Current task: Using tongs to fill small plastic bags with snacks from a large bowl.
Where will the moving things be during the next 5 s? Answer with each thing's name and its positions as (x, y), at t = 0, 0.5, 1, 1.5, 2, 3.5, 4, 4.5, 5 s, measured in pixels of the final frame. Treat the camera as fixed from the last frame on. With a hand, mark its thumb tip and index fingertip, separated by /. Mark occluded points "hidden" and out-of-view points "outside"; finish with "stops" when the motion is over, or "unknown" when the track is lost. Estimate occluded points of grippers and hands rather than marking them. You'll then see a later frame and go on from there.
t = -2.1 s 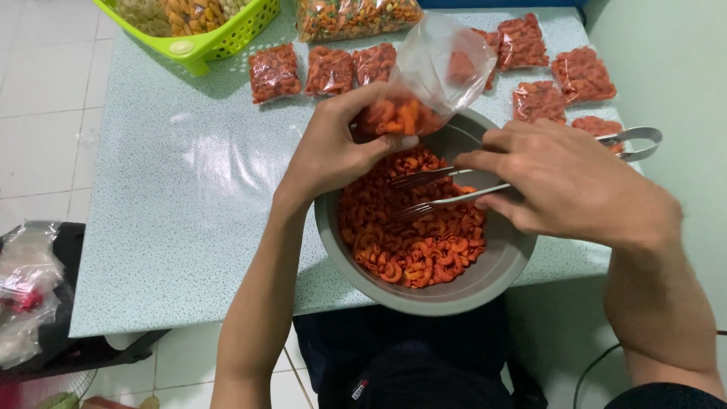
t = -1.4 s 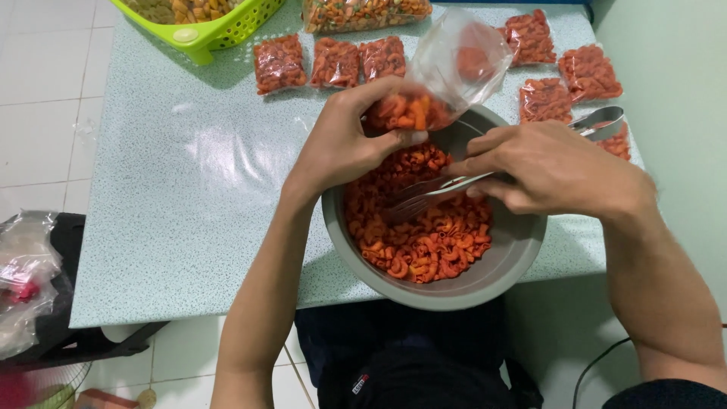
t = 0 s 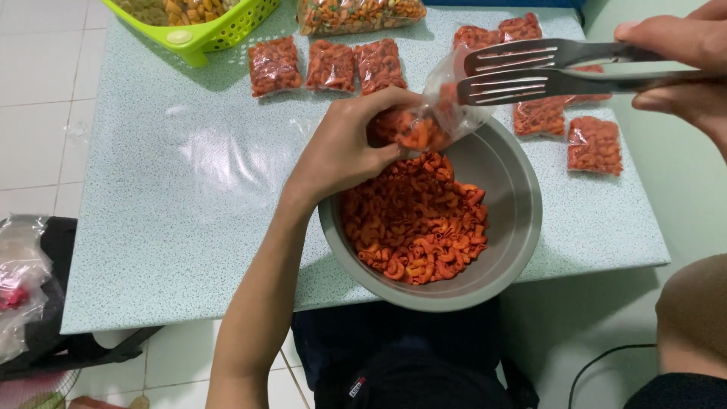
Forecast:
metal slotted tongs: hidden hidden (560, 176) (537, 169) (574, 165) (630, 81) (622, 35) (659, 43) (655, 39)
clear plastic bag partly filled with orange snacks: (435, 110) (415, 70) (411, 71) (411, 81) (420, 82) (432, 112) (433, 101) (422, 86) (414, 83)
left hand: (415, 146)/(425, 108) (412, 128)/(412, 87) (412, 128)/(410, 84) (416, 126)/(414, 99) (420, 131)/(415, 102) (427, 148)/(423, 107) (428, 144)/(428, 112) (420, 131)/(423, 101) (416, 131)/(417, 100)

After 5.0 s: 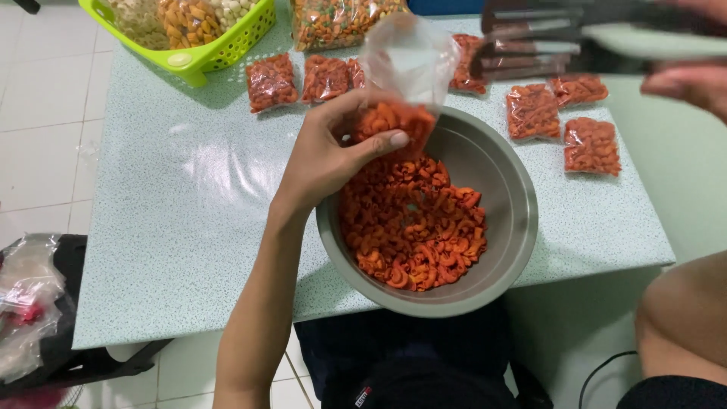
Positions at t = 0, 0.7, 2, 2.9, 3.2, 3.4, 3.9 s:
metal slotted tongs: (647, 36) (520, 159) (520, 159) (520, 159) (520, 159) (520, 159) (517, 195)
clear plastic bag partly filled with orange snacks: (401, 93) (399, 95) (416, 109) (421, 117) (426, 118) (415, 99) (397, 90)
left hand: (405, 139)/(405, 109) (408, 148)/(405, 110) (416, 157)/(416, 114) (420, 160)/(424, 115) (418, 162)/(421, 121) (416, 150)/(409, 117) (409, 137)/(402, 111)
right hand: (669, 77)/(645, 83) (409, 124)/(412, 65) (457, 107)/(458, 85) (462, 155)/(460, 143) (507, 99)/(476, 56) (498, 202)/(505, 120) (485, 236)/(467, 182)

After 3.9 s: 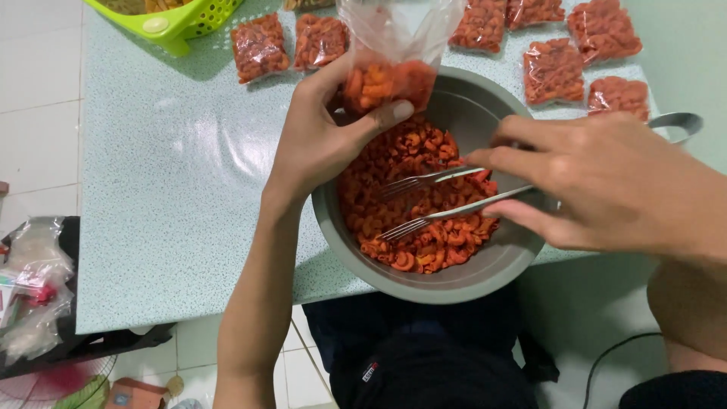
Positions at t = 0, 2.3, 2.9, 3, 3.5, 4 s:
metal slotted tongs: (534, 173) hidden hidden hidden (608, 159) (547, 175)
clear plastic bag partly filled with orange snacks: (394, 51) (433, 80) (434, 84) (433, 81) (415, 65) (421, 68)
left hand: (409, 108)/(401, 76) (410, 133)/(413, 87) (416, 135)/(413, 93) (415, 134)/(415, 89) (409, 123)/(400, 74) (412, 125)/(405, 75)

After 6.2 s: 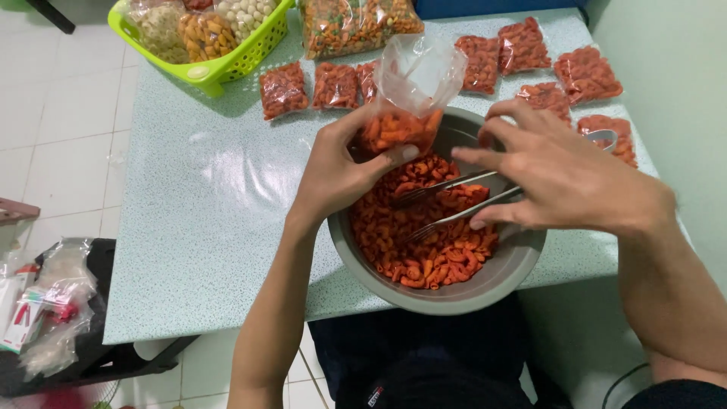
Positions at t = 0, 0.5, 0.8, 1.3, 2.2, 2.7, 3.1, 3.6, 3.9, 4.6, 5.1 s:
metal slotted tongs: (508, 181) (515, 179) (515, 179) (515, 179) (515, 179) (515, 179) (515, 179) (515, 179) (515, 173) (506, 174) (589, 153)
clear plastic bag partly filled with orange snacks: (411, 102) (439, 106) (438, 122) (445, 110) (428, 127) (427, 146) (425, 144) (406, 111) (405, 105) (406, 104) (412, 115)
left hand: (414, 150)/(415, 119) (427, 192)/(402, 78) (427, 196)/(419, 103) (436, 142)/(435, 108) (429, 174)/(433, 122) (422, 185)/(435, 139) (427, 185)/(430, 156) (418, 163)/(411, 118) (419, 158)/(410, 114) (418, 157)/(410, 114) (420, 167)/(419, 130)
right hand: (476, 229)/(455, 151) (442, 85)/(445, 102) (439, 114)/(440, 105) (465, 123)/(451, 102) (464, 162)/(439, 95) (448, 140)/(442, 80) (443, 130)/(438, 81) (512, 204)/(492, 144) (495, 212)/(467, 164) (482, 206)/(462, 180) (561, 182)/(524, 151)

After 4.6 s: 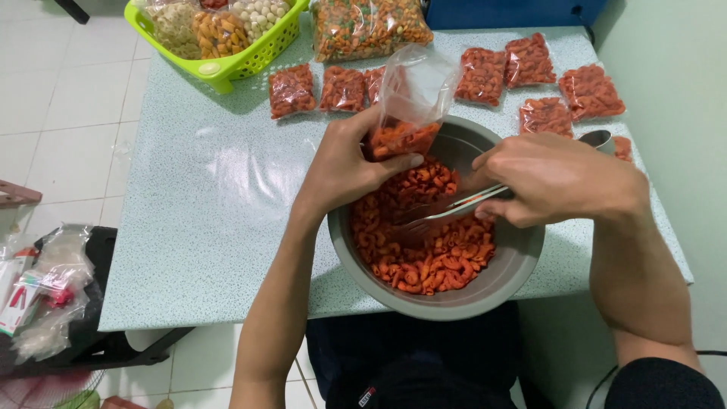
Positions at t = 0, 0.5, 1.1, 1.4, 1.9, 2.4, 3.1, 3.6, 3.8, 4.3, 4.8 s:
metal slotted tongs: (507, 184) (588, 167) (641, 90) (630, 86) (585, 175) (551, 185) (640, 130) (616, 65) (651, 52) (532, 178) (523, 186)
clear plastic bag partly filled with orange snacks: (411, 110) (417, 122) (427, 142) (424, 137) (406, 111) (409, 115) (417, 121) (418, 131) (418, 125) (397, 108) (404, 111)
left hand: (421, 163)/(415, 120) (422, 173)/(423, 137) (414, 178)/(415, 155) (416, 177)/(422, 148) (420, 171)/(415, 129) (421, 170)/(418, 127) (420, 176)/(422, 129) (421, 180)/(429, 134) (420, 177)/(423, 131) (419, 170)/(412, 131) (421, 170)/(413, 134)
right hand: (481, 214)/(463, 187) (559, 195)/(525, 163) (650, 119)/(623, 98) (615, 124)/(600, 80) (537, 201)/(529, 153) (506, 211)/(492, 177) (649, 156)/(612, 105) (617, 105)/(599, 27) (655, 114)/(652, 17) (497, 207)/(476, 161) (487, 212)/(463, 187)

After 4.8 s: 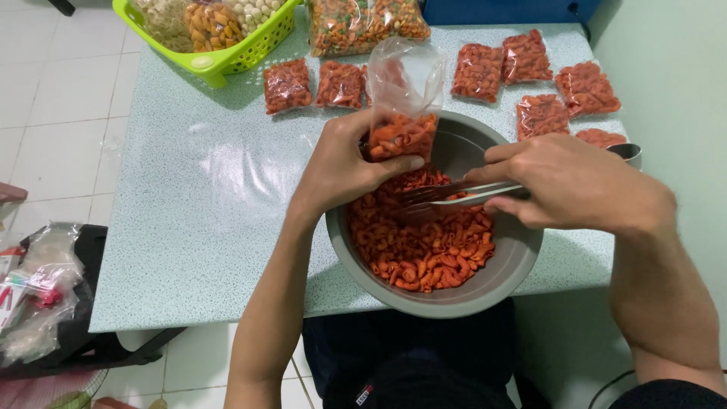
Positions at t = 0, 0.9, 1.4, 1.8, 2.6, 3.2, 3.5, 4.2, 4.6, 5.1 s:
metal slotted tongs: (523, 182) (627, 63) (624, 49) (544, 182) (516, 191) stops
clear plastic bag partly filled with orange snacks: (404, 106) (418, 123) (418, 125) (399, 114) (421, 156) (414, 117) (399, 118) (400, 130) (412, 143) (420, 138)
left hand: (422, 166)/(413, 129) (422, 178)/(425, 136) (421, 179)/(426, 131) (419, 172)/(412, 133) (422, 210)/(406, 66) (424, 187)/(422, 110) (420, 175)/(419, 124) (420, 183)/(425, 121) (429, 192)/(432, 147) (428, 190)/(431, 137)
right hand: (486, 208)/(462, 183) (638, 105)/(614, 28) (624, 103)/(615, 7) (515, 214)/(491, 167) (425, 120)/(436, 124) (429, 92)/(436, 98) (407, 149)/(399, 97) (398, 157)/(389, 132) (428, 101)/(429, 51) (443, 155)/(453, 111)

